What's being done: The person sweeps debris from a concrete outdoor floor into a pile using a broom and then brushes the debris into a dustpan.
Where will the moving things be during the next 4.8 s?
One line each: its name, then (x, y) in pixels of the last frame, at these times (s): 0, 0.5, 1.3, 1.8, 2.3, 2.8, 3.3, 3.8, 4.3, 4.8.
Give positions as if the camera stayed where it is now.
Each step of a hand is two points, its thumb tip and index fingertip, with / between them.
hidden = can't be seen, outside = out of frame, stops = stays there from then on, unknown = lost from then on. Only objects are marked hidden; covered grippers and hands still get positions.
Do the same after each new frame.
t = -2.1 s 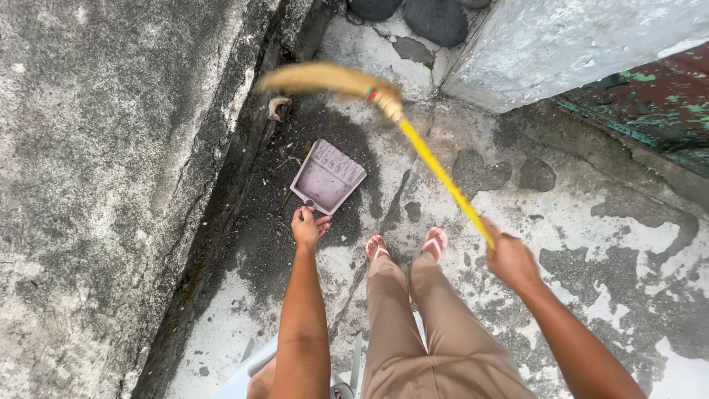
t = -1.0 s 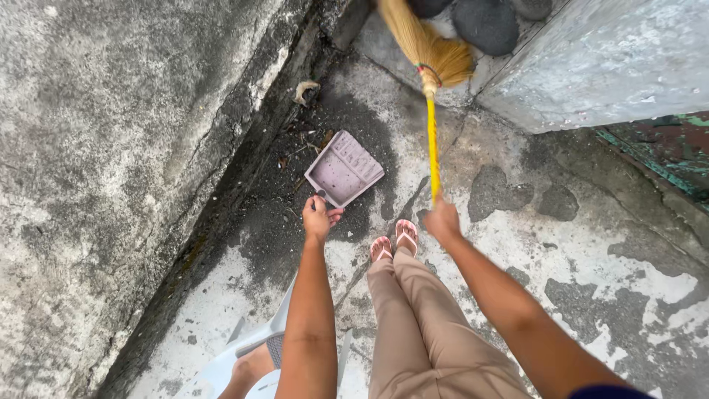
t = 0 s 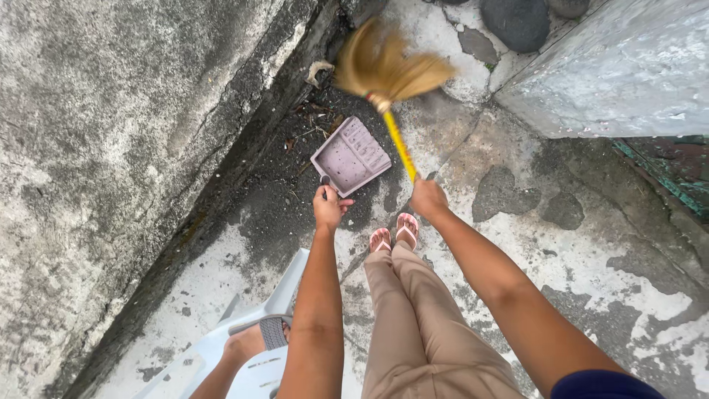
straw broom with yellow handle: (383, 105) (488, 118) (524, 196) (464, 196) (507, 219) (629, 319) (530, 238) (627, 293) (424, 200) (448, 165)
pink dustpan with black handle: (349, 160) (355, 162) (368, 168) (373, 177) (379, 189) (496, 211) (502, 216) (458, 207) (395, 208) (287, 233)
left hand: (329, 187)/(337, 193) (337, 186)/(344, 191) (340, 195)/(334, 195) (335, 208)/(328, 200) (342, 208)/(344, 203) (449, 216)/(451, 211) (451, 216)/(452, 211) (414, 208)/(411, 202) (355, 223)/(352, 217) (251, 266)/(247, 259)
right hand: (420, 200)/(422, 185) (500, 252)/(505, 227) (511, 350)/(525, 322) (429, 271)/(437, 265) (490, 381)/(502, 353) (552, 359)/(563, 359) (501, 348)/(509, 323) (559, 356)/(572, 347) (433, 290)/(435, 279) (441, 272)/(450, 256)

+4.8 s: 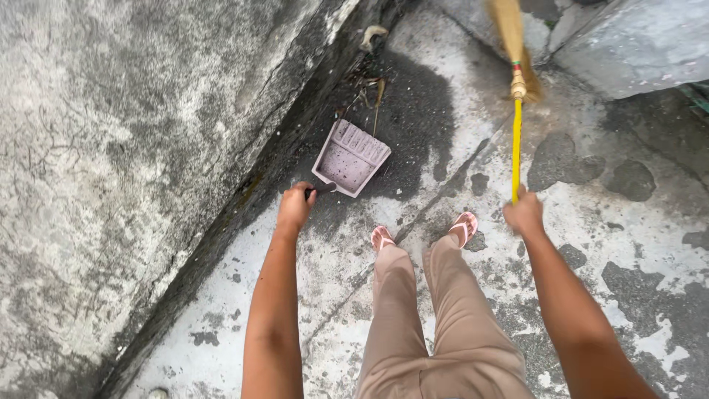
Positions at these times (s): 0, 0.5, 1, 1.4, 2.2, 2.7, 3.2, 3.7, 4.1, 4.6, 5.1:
straw broom with yellow handle: (518, 88) (375, 130) (527, 189) (410, 163) (460, 238) (363, 122) (393, 152) (419, 161) (399, 167) (294, 277) (323, 190)
pink dustpan with black handle: (350, 160) (323, 165) (320, 170) (317, 170) (310, 171) (312, 169) (308, 194) (331, 219) (287, 237) (224, 249) (212, 268)
left hand: (315, 191)/(312, 185) (284, 206)/(282, 200) (301, 206)/(304, 197) (308, 215)/(312, 206) (317, 210)/(321, 205) (311, 216)/(315, 208) (291, 223)/(291, 209) (298, 229)/(288, 225) (265, 264)/(249, 260) (202, 333)/(184, 330) (206, 372)/(193, 373)
right hand: (508, 203)/(516, 188) (407, 214)/(414, 205) (513, 311)/(528, 289) (411, 235)/(411, 236) (457, 308)/(457, 307) (397, 209)/(394, 204) (458, 284)/(451, 266) (504, 221)/(498, 223) (509, 239)/(504, 241) (383, 281)/(381, 282) (396, 207)/(393, 204)

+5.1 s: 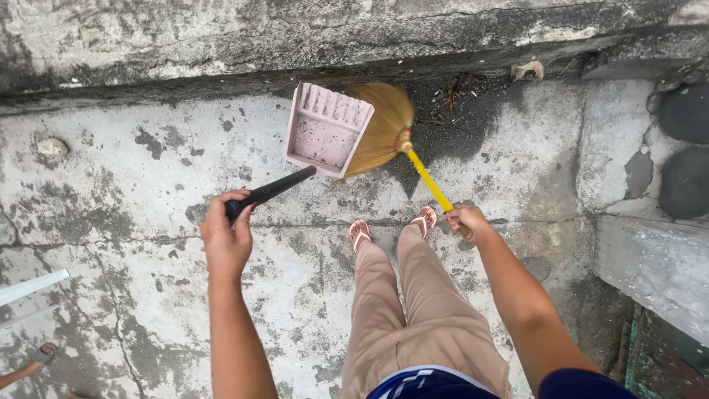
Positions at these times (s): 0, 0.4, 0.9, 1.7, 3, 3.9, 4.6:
straw broom with yellow handle: (405, 146) (377, 165) (279, 148) (277, 169) (386, 180) (207, 185) (354, 174)
pink dustpan with black handle: (327, 133) (278, 177) (202, 220) (269, 228) (242, 254) (239, 269) (250, 181)
left hand: (247, 206)/(239, 198) (234, 246)/(226, 239) (173, 301)/(164, 299) (211, 303)/(203, 299) (197, 340)/(189, 338) (211, 339)/(203, 335) (210, 245)/(201, 240)
right hand: (444, 213)/(443, 209) (393, 267)/(391, 263) (318, 198)/(311, 198) (327, 212)/(322, 214) (401, 228)/(400, 228) (242, 217)/(241, 217) (369, 273)/(366, 274)

